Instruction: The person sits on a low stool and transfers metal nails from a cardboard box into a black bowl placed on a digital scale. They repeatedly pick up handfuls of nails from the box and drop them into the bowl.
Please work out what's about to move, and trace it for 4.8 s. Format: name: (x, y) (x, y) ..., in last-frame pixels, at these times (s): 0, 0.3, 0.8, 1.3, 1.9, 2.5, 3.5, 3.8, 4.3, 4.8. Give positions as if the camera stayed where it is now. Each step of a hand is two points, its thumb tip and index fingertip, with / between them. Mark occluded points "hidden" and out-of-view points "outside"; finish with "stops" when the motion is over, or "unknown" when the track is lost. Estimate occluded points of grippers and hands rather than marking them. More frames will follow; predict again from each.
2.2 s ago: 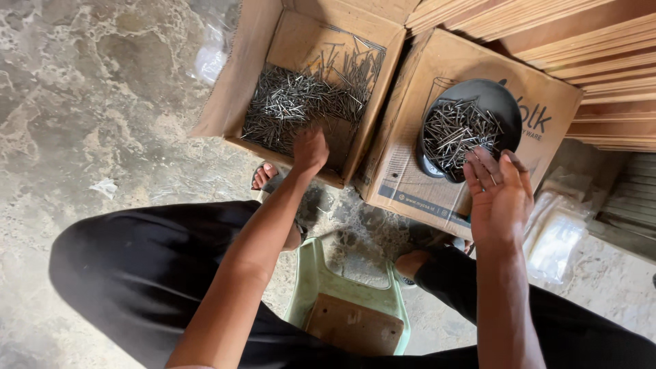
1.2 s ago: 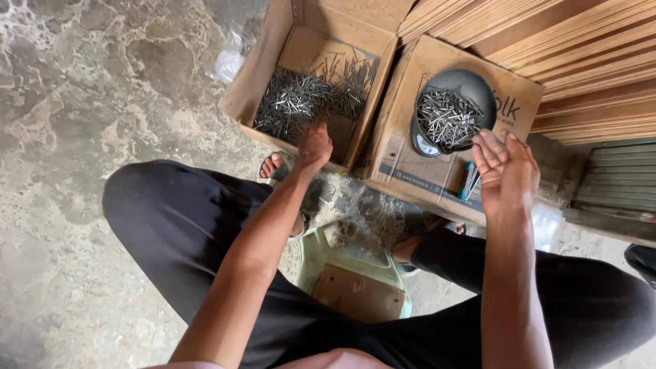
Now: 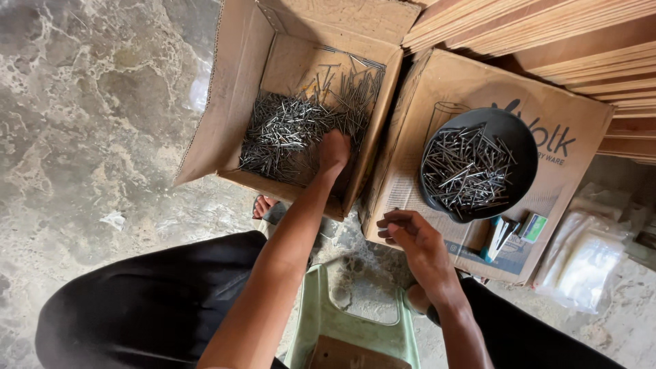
handful of metal nails: hidden (334, 155) (340, 148) (334, 171) (476, 220) hidden hidden hidden hidden hidden
handful of metal nails: hidden hidden hidden hidden hidden hidden (441, 220) (470, 222) hidden hidden
left hand: (344, 139)/(342, 147) (342, 158)/(340, 161) (351, 151)/(347, 155) (338, 170)/(345, 174) (381, 172)/(380, 161) (343, 151)/(343, 147) (439, 236)/(445, 228) (360, 154)/(364, 148) (352, 150)/(347, 145) (350, 153)/(348, 151)
right hand: (392, 230)/(384, 222) (394, 228)/(389, 217) (385, 228)/(381, 218) (386, 229)/(384, 218) (501, 213)/(479, 202) (479, 218)/(471, 198) (459, 217)/(441, 201) (490, 214)/(477, 206) (463, 221)/(477, 204) (441, 222)/(447, 201)

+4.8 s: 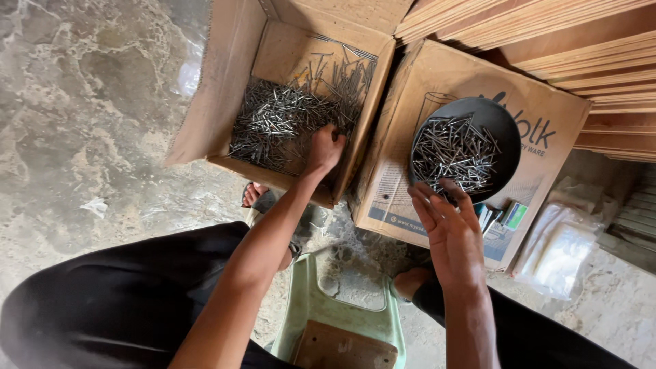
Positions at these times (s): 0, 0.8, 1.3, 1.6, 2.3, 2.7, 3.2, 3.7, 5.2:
handful of metal nails: (336, 133) (467, 196) hidden hidden hidden hidden hidden hidden hidden
handful of metal nails: hidden hidden hidden (320, 142) (455, 199) hidden hidden hidden hidden
left hand: (345, 139)/(344, 137) (345, 130)/(339, 122) (330, 151)/(327, 149) (332, 155)/(331, 162) (420, 168)/(410, 156) (335, 150)/(316, 133) (327, 153)/(324, 150) (371, 161)/(365, 162) (343, 127)/(346, 135)
right hand: (437, 202)/(443, 182) (489, 196)/(487, 184) (473, 201)/(485, 187) (464, 200)/(474, 185) (485, 192)/(458, 184) (501, 199)/(489, 189) (426, 201)/(431, 181) (412, 203)/(412, 185) (393, 202)/(391, 191)

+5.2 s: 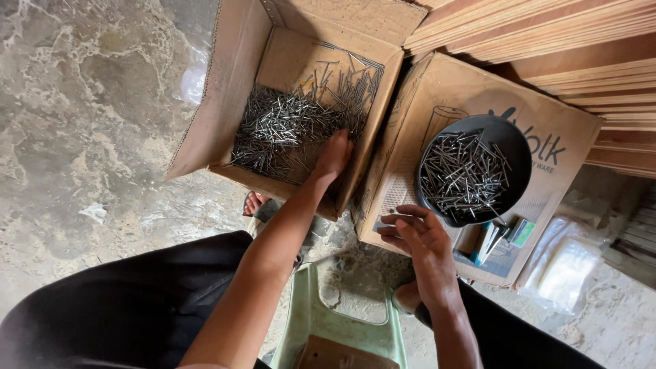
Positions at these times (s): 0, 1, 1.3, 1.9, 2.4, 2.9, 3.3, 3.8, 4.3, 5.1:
handful of metal nails: hidden hidden hidden hidden (342, 163) (456, 215) hidden hidden hidden hidden
left hand: (347, 136)/(350, 145) (360, 161)/(360, 149) (310, 176)/(302, 163) (317, 176)/(317, 170) (350, 176)/(347, 172) (449, 233)/(446, 212) (312, 177)/(314, 169) (303, 173)/(297, 184) (303, 171)/(290, 183) (292, 165)/(287, 169)
right hand: (401, 223)/(398, 209) (504, 223)/(496, 207) (473, 223)/(490, 197) (424, 222)/(434, 201) (421, 225)/(426, 205) (484, 217)/(462, 200) (496, 220)/(506, 209) (415, 224)/(429, 201) (408, 226)/(418, 204) (402, 222)/(406, 203)

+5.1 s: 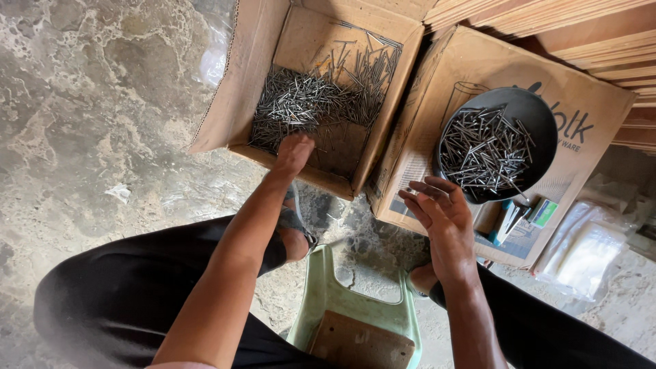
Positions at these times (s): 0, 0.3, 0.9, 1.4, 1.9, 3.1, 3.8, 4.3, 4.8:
handful of metal nails: hidden hidden (393, 160) (506, 185) hidden hidden hidden hidden hidden
handful of metal nails: hidden hidden hidden hidden hidden hidden hidden (369, 156) (498, 185)
left hand: (309, 148)/(304, 152) (322, 149)/(316, 158) (395, 176)/(391, 174) (343, 132)/(334, 135) (335, 142)/(328, 141) (335, 149)/(333, 142) (330, 159)/(327, 149) (370, 170)/(366, 162) (452, 171)/(448, 158)
right hand: (424, 197)/(428, 179) (426, 199)/(428, 182) (440, 201)/(436, 182) (511, 197)/(519, 175) (465, 196)/(490, 176) (525, 194)/(523, 183) (462, 197)/(481, 174) (451, 197)/(463, 177) (529, 187)/(508, 176)

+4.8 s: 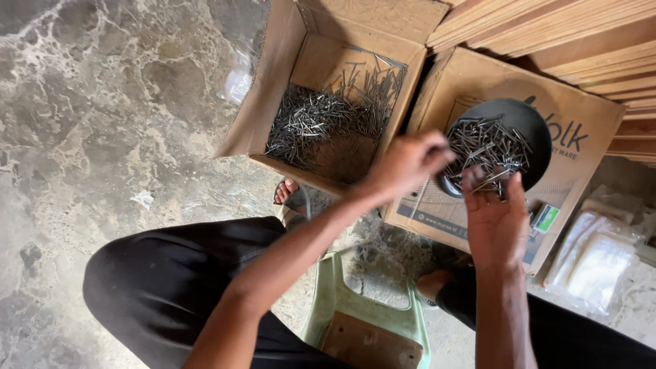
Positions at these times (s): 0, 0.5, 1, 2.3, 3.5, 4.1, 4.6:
handful of metal nails: hidden hidden hidden hidden hidden (420, 144) (488, 182)
left hand: (448, 166)/(445, 156) (320, 162)/(319, 168) (320, 165)/(317, 174) (482, 185)/(509, 161) (355, 147)/(349, 143) (423, 158)/(420, 155) (397, 139)/(397, 135)
right hand: (517, 179)/(499, 171) (485, 189)/(498, 174) (438, 190)/(446, 176) (511, 177)/(474, 164) (439, 187)/(445, 170) (465, 178)/(464, 163) (512, 184)/(505, 174)

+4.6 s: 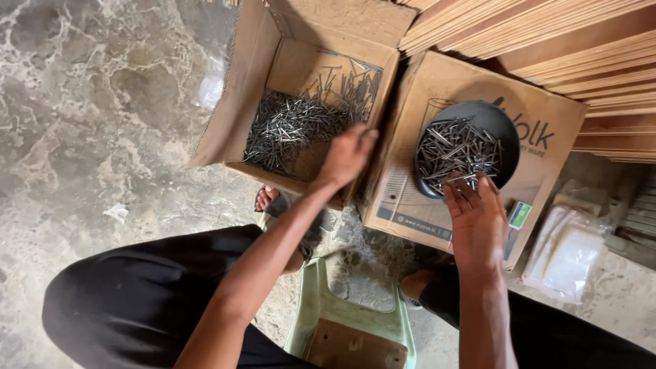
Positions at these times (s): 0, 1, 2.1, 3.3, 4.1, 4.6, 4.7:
handful of metal nails: hidden hidden hidden hidden (377, 145) (451, 185) (467, 181)
left hand: (374, 142)/(375, 138) (298, 141)/(302, 136) (394, 199)/(400, 191) (295, 168)/(301, 156) (375, 150)/(378, 144) (430, 190)/(438, 183) (405, 159)/(408, 152)
right hand: (487, 183)/(480, 174) (366, 203)/(361, 198) (418, 183)/(399, 173) (420, 192)/(438, 173) (423, 182)/(409, 172) (472, 184)/(452, 176) (491, 181)/(470, 172)

